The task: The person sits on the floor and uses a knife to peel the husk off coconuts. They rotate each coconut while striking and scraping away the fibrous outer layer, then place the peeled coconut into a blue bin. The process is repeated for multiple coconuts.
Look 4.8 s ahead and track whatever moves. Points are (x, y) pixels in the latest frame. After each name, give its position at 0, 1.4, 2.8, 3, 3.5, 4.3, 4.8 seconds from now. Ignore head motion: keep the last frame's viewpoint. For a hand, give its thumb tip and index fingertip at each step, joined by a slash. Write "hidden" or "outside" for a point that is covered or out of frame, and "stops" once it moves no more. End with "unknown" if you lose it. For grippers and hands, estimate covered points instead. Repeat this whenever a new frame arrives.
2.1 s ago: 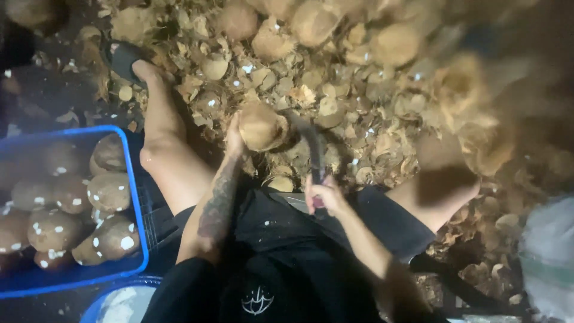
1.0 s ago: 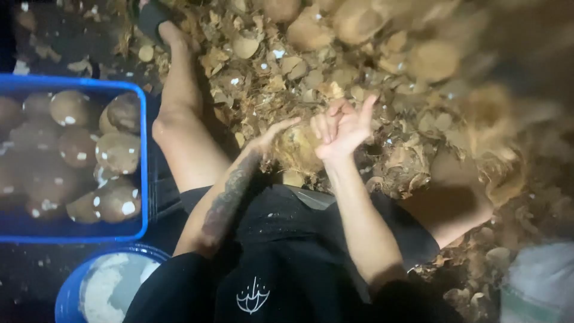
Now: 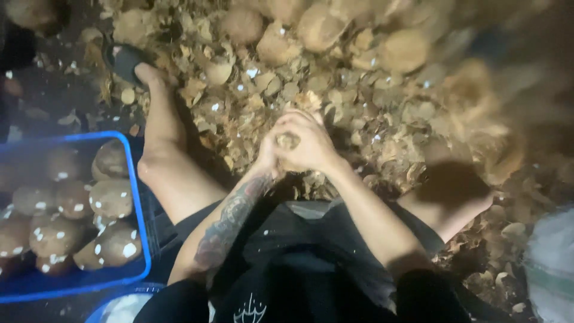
brown coconut: (291, 144) (330, 136) hidden hidden hidden hidden hidden
bunch of fibrous coconut husks: (475, 108) (475, 108) (522, 101) (512, 102) (544, 159) (538, 132) (509, 132)
left hand: (284, 121)/(298, 126) (297, 126)/(333, 115) (458, 118)/(451, 79) (433, 104)/(432, 83) (493, 102)/(507, 102) (467, 75)/(491, 60) (444, 80)/(459, 69)
right hand: (270, 142)/(281, 140) (516, 27)/(463, 31) (498, 140)/(522, 138) (470, 146)/(516, 129) (532, 200)/(549, 189) (523, 182)/(541, 165) (474, 160)/(498, 135)

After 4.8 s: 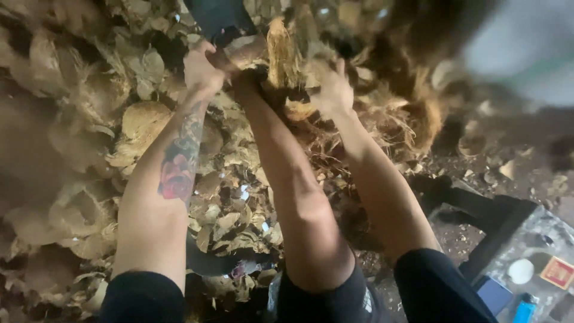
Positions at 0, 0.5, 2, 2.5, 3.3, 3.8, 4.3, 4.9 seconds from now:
brown coconut: hidden hidden (183, 307) (193, 297) (166, 319) (187, 300) (187, 314) outside
curved dark knife: (217, 265) (217, 265) (217, 265) (217, 249) outside outside outside outside
bunch of fibrous coconut husks: (300, 67) (363, 122) (385, 207) stops
left hand: (220, 75)/(215, 51) (276, 66)/(259, 44) (103, 158)/(92, 133) (212, 318)/(172, 299) outside outside/(161, 304) outside/(162, 313) outside
right hand: (323, 100)/(309, 57) (349, 122)/(356, 72) unknown

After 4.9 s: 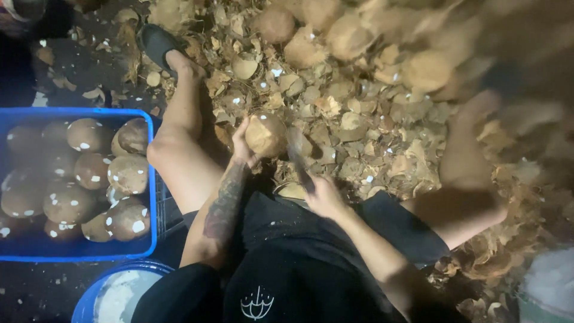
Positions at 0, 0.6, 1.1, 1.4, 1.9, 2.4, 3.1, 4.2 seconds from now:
brown coconut: (266, 135) (265, 134) (268, 139) (261, 132) (258, 134) (254, 134) (270, 143) (263, 132)
curved dark knife: (300, 165) (296, 161) (349, 219) (311, 152) (311, 161) (306, 176) (321, 177) (317, 168)
left hand: (247, 112)/(265, 118) (249, 113)/(266, 115) (255, 118)/(264, 119) (247, 111)/(259, 113) (243, 112)/(263, 116) (242, 105)/(272, 110) (261, 121)/(268, 119) (247, 118)/(256, 111)
right hand: (302, 194)/(305, 198) (307, 192)/(309, 195) (312, 192)/(314, 190) (315, 191)/(318, 201) (316, 193)/(320, 201) (311, 196)/(314, 204) stops

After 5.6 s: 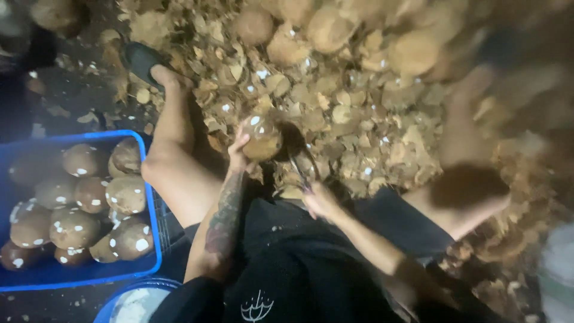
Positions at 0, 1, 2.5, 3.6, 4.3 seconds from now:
brown coconut: (260, 137) (248, 134) (266, 135) (267, 141) (267, 132)
curved dark knife: (299, 172) (409, 125) (309, 177) (301, 170) (367, 202)
left hand: (247, 127)/(254, 116) (228, 115)/(252, 114) (247, 120)/(260, 120) (250, 116)/(262, 118) (261, 123)/(254, 115)
right hand: (299, 195)/(304, 203) (325, 192)/(336, 191) (304, 193)/(306, 194) (302, 194)/(301, 197) (310, 182)/(309, 182)

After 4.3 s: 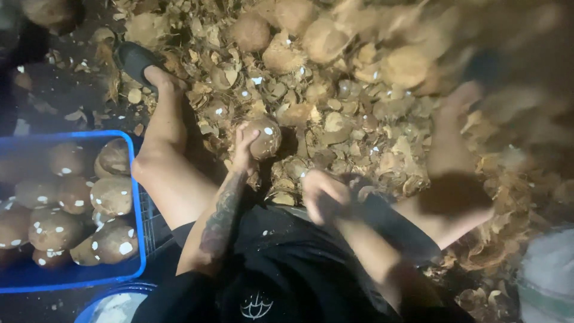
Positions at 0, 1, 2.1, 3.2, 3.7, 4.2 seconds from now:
brown coconut: (262, 138) (261, 145) (261, 142) (258, 142) (248, 145) (245, 139)
curved dark knife: (359, 211) (350, 162) (347, 140) (342, 148) (319, 173) (300, 166)
left hand: (256, 128)/(249, 121) (250, 121)/(262, 124) (248, 126)/(261, 127) (240, 124)/(258, 128) (222, 126)/(245, 134) (224, 139)/(242, 125)
right hand: (303, 190)/(303, 190) (314, 188)/(309, 192) (307, 200)/(318, 199) (305, 195)/(305, 197) (305, 194)/(310, 201) (304, 200)/(305, 204)

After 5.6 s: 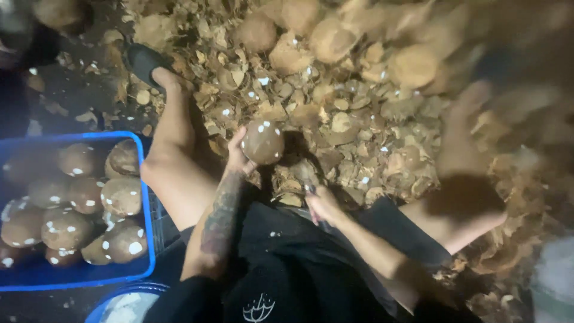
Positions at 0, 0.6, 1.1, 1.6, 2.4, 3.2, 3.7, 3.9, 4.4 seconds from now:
brown coconut: (263, 142) (270, 144) (270, 140) (269, 144) (286, 164) (114, 156) (82, 164) stops
curved dark knife: (308, 181) (304, 164) (317, 150) (312, 165) (330, 130) (334, 145) (337, 154) (339, 157) (334, 136)
left hand: (244, 124)/(259, 123) (255, 119)/(262, 121) (249, 127)/(266, 126) (255, 131)/(266, 131) (279, 143)/(285, 142) (35, 187)/(78, 173) (60, 167)/(89, 157) (162, 113)/(177, 113) (251, 115)/(254, 117)
right hand: (303, 198)/(305, 207) (311, 192)/(314, 190) (313, 189)/(317, 188) (316, 195)/(314, 194) (321, 158)/(325, 146) (109, 160)/(104, 133) (187, 109)/(179, 105) (302, 110)/(306, 114) (340, 170)/(342, 168)

